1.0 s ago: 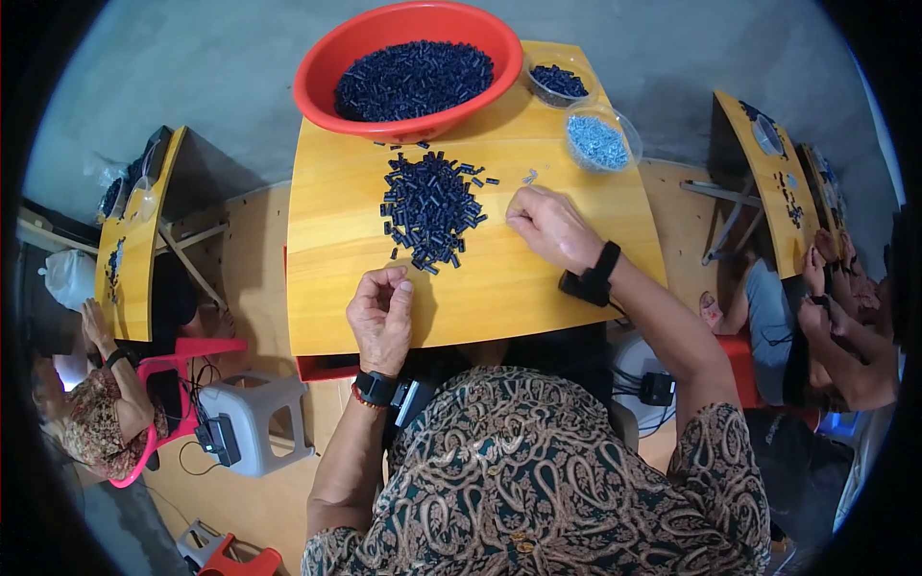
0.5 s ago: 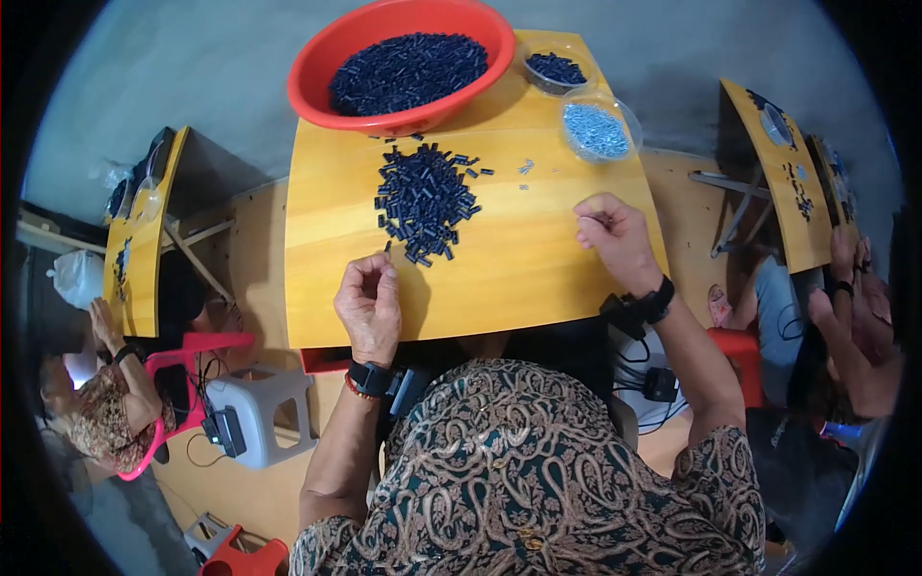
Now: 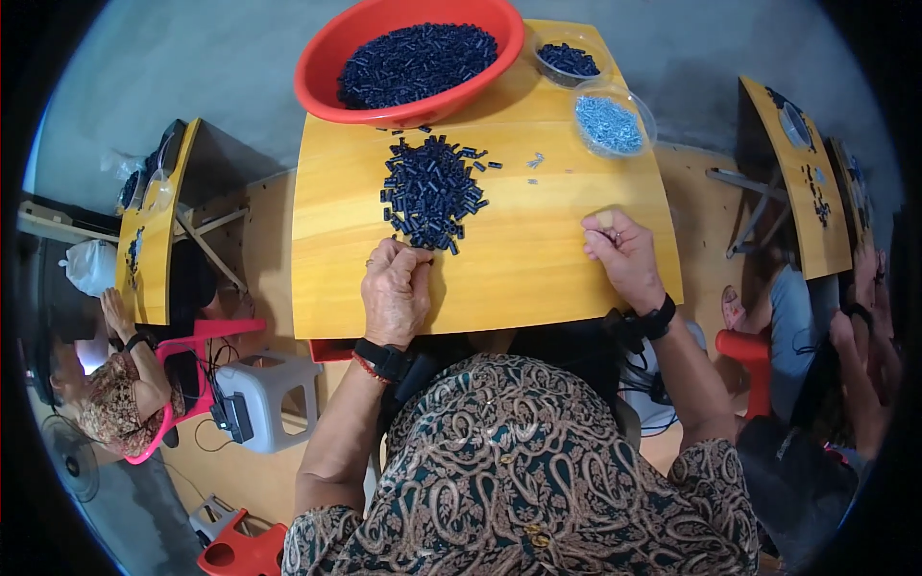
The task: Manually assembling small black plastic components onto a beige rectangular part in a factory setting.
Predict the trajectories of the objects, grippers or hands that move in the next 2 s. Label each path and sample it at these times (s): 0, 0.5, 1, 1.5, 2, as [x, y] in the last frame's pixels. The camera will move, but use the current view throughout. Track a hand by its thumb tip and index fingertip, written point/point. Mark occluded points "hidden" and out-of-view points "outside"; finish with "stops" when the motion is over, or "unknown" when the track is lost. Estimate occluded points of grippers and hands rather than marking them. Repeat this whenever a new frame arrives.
small black plastic tube piece: [430, 258] [424, 262] [442, 263] [455, 268] [465, 279]
left hand: [422, 267]/[428, 260] [422, 267]/[415, 257] [427, 263]/[431, 255] [435, 273]/[436, 274] [461, 284]/[452, 283]
right hand: [591, 235]/[586, 227] [594, 234]/[591, 224] [489, 268]/[481, 263] [468, 266]/[462, 258] [477, 279]/[468, 274]

